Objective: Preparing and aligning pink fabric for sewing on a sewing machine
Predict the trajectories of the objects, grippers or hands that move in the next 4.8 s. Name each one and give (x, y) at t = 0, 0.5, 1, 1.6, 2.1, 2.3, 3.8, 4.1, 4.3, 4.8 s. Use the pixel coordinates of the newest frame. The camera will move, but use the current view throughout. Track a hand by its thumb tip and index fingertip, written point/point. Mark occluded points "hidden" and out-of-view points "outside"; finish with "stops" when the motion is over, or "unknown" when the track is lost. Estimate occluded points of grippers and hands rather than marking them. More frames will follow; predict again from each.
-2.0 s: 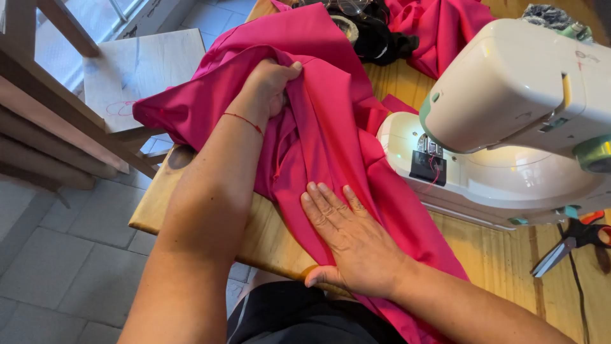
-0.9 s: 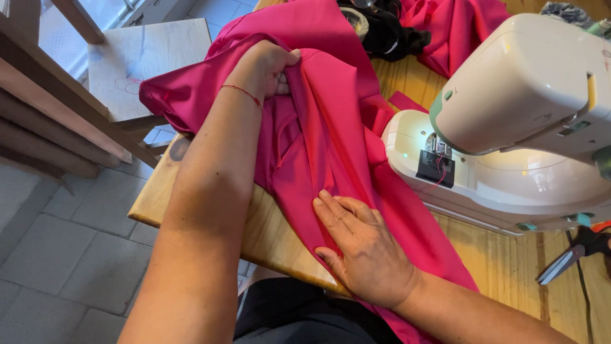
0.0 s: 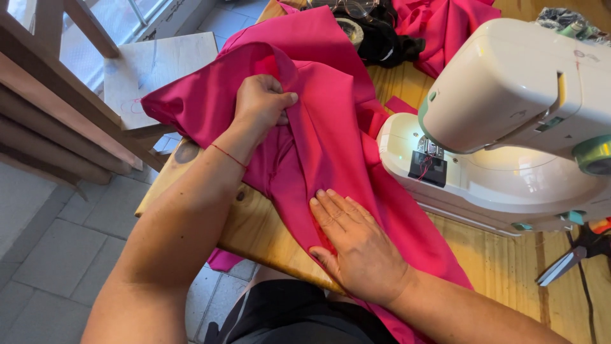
large pink fabric garment: (313, 148) (312, 150) (311, 149) (312, 143) (313, 139) (313, 137) (317, 132) stops
left hand: (294, 97)/(282, 97) (292, 98)/(279, 96) (301, 210)/(317, 199) (303, 227)/(323, 174) (320, 202)/(323, 164) (316, 187)/(322, 156) (323, 182)/(321, 149) (323, 181)/(321, 149) (322, 178)/(327, 149) (318, 182)/(335, 181)
right hand: (310, 249)/(312, 204) (318, 238)/(319, 213) (323, 236)/(321, 212) (322, 241)/(320, 219) (323, 238)/(318, 216) (324, 239)/(316, 212) (325, 238)/(317, 207) (323, 238)/(312, 207) (323, 239)/(312, 205) (320, 240)/(313, 198)

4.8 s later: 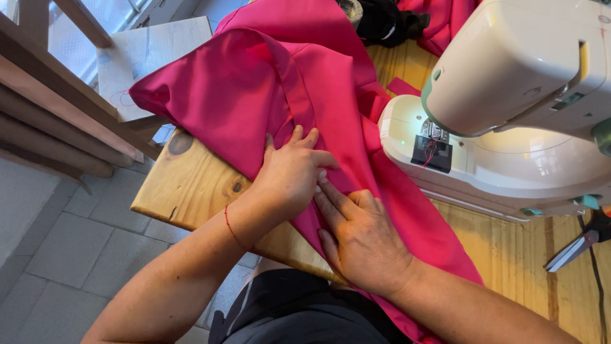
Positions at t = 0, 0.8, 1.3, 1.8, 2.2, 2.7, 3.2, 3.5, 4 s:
large pink fabric garment: (315, 119) (317, 120) (328, 137) (333, 136) (336, 140) (334, 141) (324, 142) (323, 137) (321, 131)
left hand: (318, 171)/(335, 169) (322, 166)/(322, 153) (313, 145)/(321, 140) (321, 157)/(319, 147) (322, 148)/(319, 141) (326, 145)/(307, 127) (327, 135)/(309, 120) (327, 119)/(311, 103) (331, 97)/(305, 93)
right hand: (320, 231)/(312, 188) (325, 230)/(312, 192) (322, 227)/(313, 192) (314, 213)/(314, 196) (315, 212)/(314, 182) (319, 205)/(311, 173) (318, 208)/(312, 172) (320, 210)/(311, 169) (321, 217)/(309, 169)

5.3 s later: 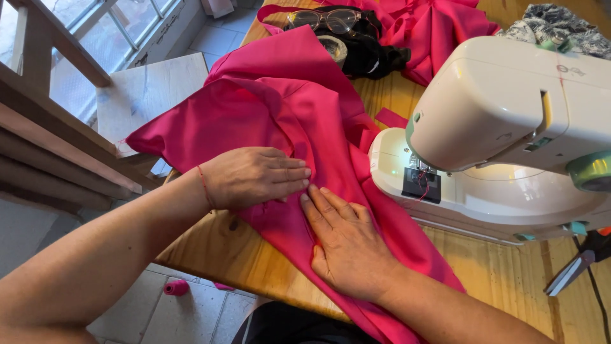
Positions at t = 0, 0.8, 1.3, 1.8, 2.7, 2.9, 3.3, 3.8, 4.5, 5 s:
large pink fabric garment: (320, 158) (313, 164) (319, 159) (315, 161) (326, 148) (319, 147) (316, 138) (333, 162) (318, 154) (312, 154)
left hand: (289, 195)/(308, 183) (302, 143)/(287, 146) (311, 168)/(288, 171) (301, 142)/(301, 153) (330, 157)/(334, 165) (362, 187)/(356, 182) (346, 162)/(357, 152) (331, 114)/(335, 112) (299, 66)/(303, 62) (320, 120)/(318, 125)
right hand: (315, 249)/(303, 198) (316, 248)/(303, 198) (317, 249)/(305, 198) (323, 225)/(341, 177) (362, 196)/(351, 209) (365, 196)/(354, 207) (367, 200)/(363, 212) (348, 262)/(375, 216) (325, 273)/(312, 220) (315, 268)/(303, 243)

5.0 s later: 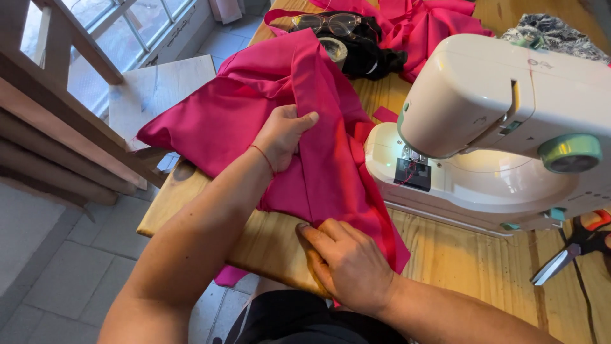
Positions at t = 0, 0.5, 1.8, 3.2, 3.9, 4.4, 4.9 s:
large pink fabric garment: (310, 145) (304, 153) (309, 123) (306, 171) (307, 168) (309, 163) (310, 163)
left hand: (319, 115)/(317, 120) (299, 89)/(307, 96) (338, 172)/(334, 172) (350, 234)/(350, 218) (346, 213)/(337, 195) (349, 205)/(335, 192) (341, 192)/(333, 206)
right hand: (311, 251)/(300, 227) (327, 281)/(318, 255) (338, 146)/(341, 112) (344, 173)/(357, 153) (337, 170)/(352, 152) (338, 168)/(355, 153) (338, 161)/(354, 150)

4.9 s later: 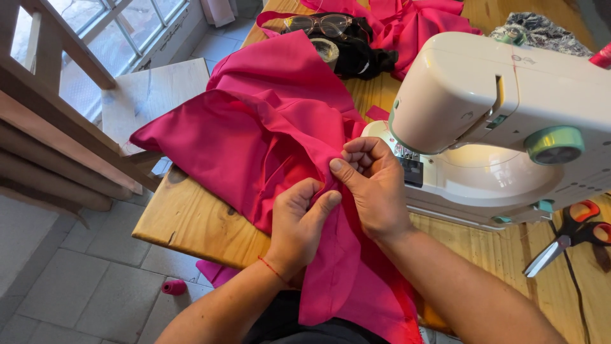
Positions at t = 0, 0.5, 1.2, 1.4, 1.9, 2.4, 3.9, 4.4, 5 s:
large pink fabric garment: (304, 162) (302, 161) (303, 150) (302, 151) (303, 150) (302, 151) (325, 157) (306, 154) (302, 160)
left hand: (334, 191)/(327, 205) (321, 183)/(326, 191) (318, 170)/(324, 170) (340, 185)/(333, 172) (318, 169)/(324, 176) (336, 178)/(329, 175) (311, 136)/(316, 149) (337, 171)/(338, 188) (351, 202)/(348, 193)
right hand: (331, 160)/(347, 149) (325, 191)/(339, 157) (331, 213)/(340, 183) (329, 215)/(338, 189) (330, 215)/(346, 198) (328, 221)/(341, 208) (326, 227)/(337, 224) (331, 212)/(338, 220) (349, 196)/(352, 199)

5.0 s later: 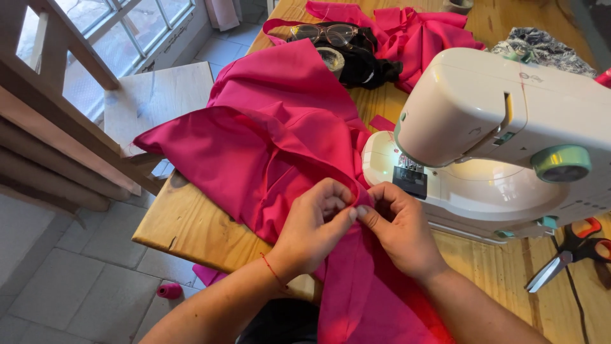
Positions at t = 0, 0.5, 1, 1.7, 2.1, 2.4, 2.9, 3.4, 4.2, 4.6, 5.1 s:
large pink fabric garment: (307, 167) (306, 172) (297, 166) (304, 178) (306, 179) (298, 178) (302, 183) (303, 185) (305, 184) (305, 184) (304, 191)
left hand: (355, 211)/(352, 202) (277, 110)/(262, 138) (368, 205)/(352, 231) (238, 115)/(249, 117) (251, 130)/(252, 125) (214, 98)/(217, 103) (204, 165)/(210, 171) (201, 169)/(210, 177) (227, 164)/(234, 166) (206, 169)/(215, 182) (197, 189)/(219, 193)
right hand: (353, 205)/(356, 209) (355, 266)/(355, 261) (362, 215)/(380, 229) (407, 188)/(409, 178) (431, 183)/(429, 175) (403, 216)/(397, 220) (428, 208)/(401, 205) (413, 207)/(403, 213) (416, 205)/(402, 212) (429, 212)/(414, 226) (433, 205)/(429, 234)

